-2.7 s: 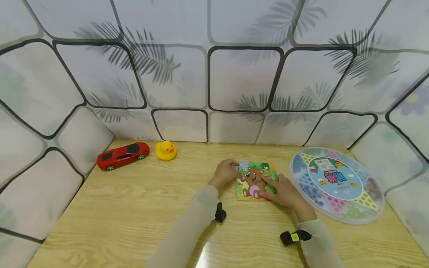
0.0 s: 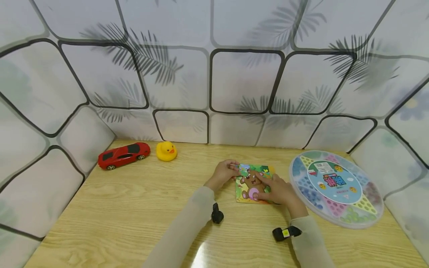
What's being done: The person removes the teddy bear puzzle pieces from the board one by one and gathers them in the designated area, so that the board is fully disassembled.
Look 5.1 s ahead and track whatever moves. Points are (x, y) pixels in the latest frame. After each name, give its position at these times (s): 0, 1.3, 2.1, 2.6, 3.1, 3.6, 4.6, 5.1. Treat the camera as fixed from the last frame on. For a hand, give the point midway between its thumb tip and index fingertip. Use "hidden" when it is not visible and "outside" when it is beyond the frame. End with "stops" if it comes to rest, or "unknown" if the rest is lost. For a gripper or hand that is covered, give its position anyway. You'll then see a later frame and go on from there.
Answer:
blue and green corner puzzle piece: (244, 170) (242, 168) (226, 166) (201, 165) (181, 169) (171, 170) (169, 173) (169, 173)
left hand: (241, 168) (237, 166) (220, 164) (195, 164) (175, 168) (164, 169) (162, 169) (161, 170)

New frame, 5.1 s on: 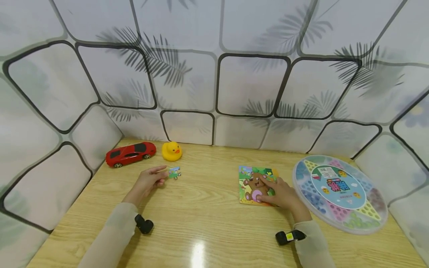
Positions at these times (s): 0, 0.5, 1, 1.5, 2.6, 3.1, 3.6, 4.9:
left hand: (166, 169) (168, 170) (189, 165) (216, 165) (252, 173) (253, 175) stops

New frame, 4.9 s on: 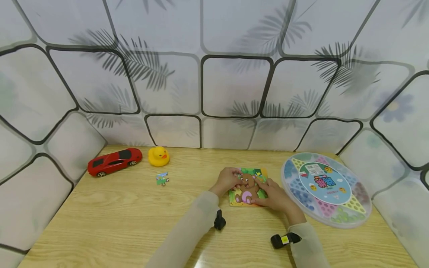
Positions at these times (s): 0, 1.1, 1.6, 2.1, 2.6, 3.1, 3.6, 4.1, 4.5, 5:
brown bear-head puzzle piece with green edge: (248, 173) (248, 173) (248, 173) (249, 174) (246, 175) (233, 173) (210, 169) (188, 168) (184, 170) (182, 172)
left hand: (243, 179) (242, 176) (243, 174) (243, 173) (241, 172) (227, 171) (203, 168) (181, 168) (176, 169) (175, 171)

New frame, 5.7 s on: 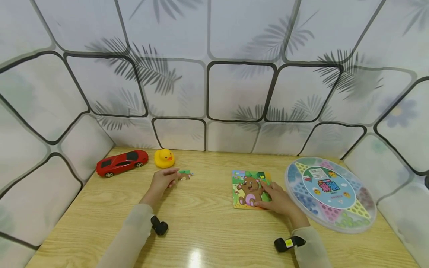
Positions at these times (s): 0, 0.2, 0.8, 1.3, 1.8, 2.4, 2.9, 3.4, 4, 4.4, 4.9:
left hand: (179, 171) (181, 170) (197, 169) (228, 172) (255, 178) (260, 178) (259, 178) (259, 180) (259, 178) (260, 175) (262, 175)

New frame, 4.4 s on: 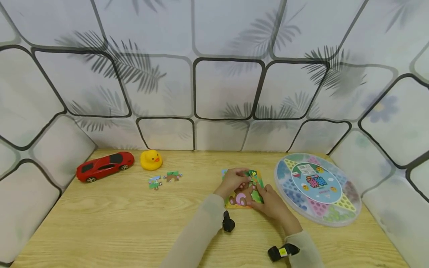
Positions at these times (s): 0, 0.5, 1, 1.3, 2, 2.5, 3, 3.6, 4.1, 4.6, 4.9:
green and yellow corner puzzle piece: (253, 175) (254, 175) (255, 174) (253, 173) (240, 170) (218, 171) (196, 172) (190, 175) stops
left hand: (250, 174) (252, 174) (252, 173) (250, 172) (237, 170) (215, 170) (193, 170) (187, 173) (187, 171) (193, 172) (207, 174)

